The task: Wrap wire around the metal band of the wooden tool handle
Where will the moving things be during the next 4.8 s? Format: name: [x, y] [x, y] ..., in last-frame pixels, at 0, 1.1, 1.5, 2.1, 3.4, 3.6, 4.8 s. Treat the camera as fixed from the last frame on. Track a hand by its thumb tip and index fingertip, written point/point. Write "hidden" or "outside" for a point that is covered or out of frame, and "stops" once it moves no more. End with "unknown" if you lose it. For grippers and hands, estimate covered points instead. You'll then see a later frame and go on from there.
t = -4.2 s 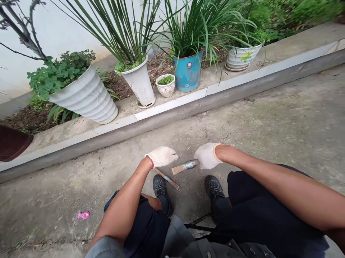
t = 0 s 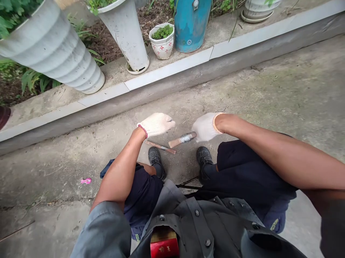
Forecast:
thick wooden handle with wire coil: [183, 139] [177, 93] [177, 142] [174, 119] [175, 94] [173, 109] [182, 111]
thin silver wire: hidden [174, 107] [172, 127] hidden [173, 110] hidden hidden
left hand: [173, 124]/[167, 131] [174, 122]/[169, 131] [167, 118]/[162, 125] [165, 121]/[162, 126] [172, 125]/[164, 132] unknown
right hand: [201, 136]/[204, 133] [183, 106]/[191, 108] [192, 144]/[199, 141] [181, 131]/[189, 130] [179, 107]/[187, 109] [179, 126]/[190, 126] [187, 121]/[194, 119]

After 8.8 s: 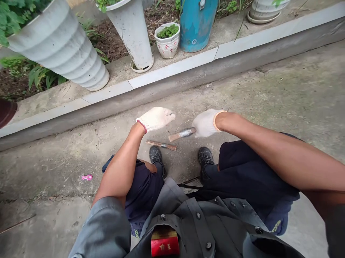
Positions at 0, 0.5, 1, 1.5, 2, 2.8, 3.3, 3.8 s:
thick wooden handle with wire coil: [183, 134] [179, 101] [184, 110] [181, 134] [182, 90] [182, 92] [182, 140] [183, 84]
thin silver wire: hidden hidden hidden [175, 123] [179, 106] [179, 108] [177, 124] [179, 105]
left hand: [175, 118]/[169, 126] [174, 121]/[170, 126] [179, 125]/[171, 134] [171, 114]/[166, 122] [179, 122]/[171, 131] [179, 123]/[171, 131] [172, 112]/[169, 121] [176, 123]/[172, 130]
right hand: [197, 137]/[202, 132] [183, 117]/[194, 120] [191, 116]/[199, 114] [191, 142]/[202, 138] [188, 103]/[198, 106] [188, 105]/[200, 106] [194, 147]/[204, 143] [188, 102]/[199, 106]

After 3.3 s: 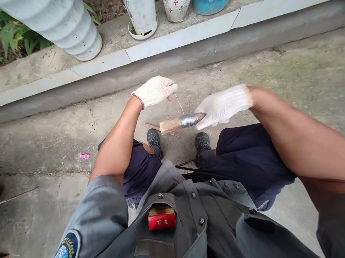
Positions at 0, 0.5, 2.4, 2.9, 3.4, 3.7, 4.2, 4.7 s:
thick wooden handle with wire coil: [184, 122] [192, 52] [193, 82] [190, 84] [192, 104] [194, 95] [187, 109] [191, 50]
thin silver wire: [180, 104] [184, 81] hidden hidden hidden hidden [180, 96] [184, 73]
left hand: [175, 89]/[171, 100] [179, 103]/[173, 110] unknown
right hand: [196, 129]/[208, 126] [197, 77]/[207, 83] [194, 109]/[206, 106] [199, 93]/[211, 92] [198, 118]/[211, 114] [201, 101]/[214, 98] [195, 110]/[209, 105] [197, 72]/[210, 78]

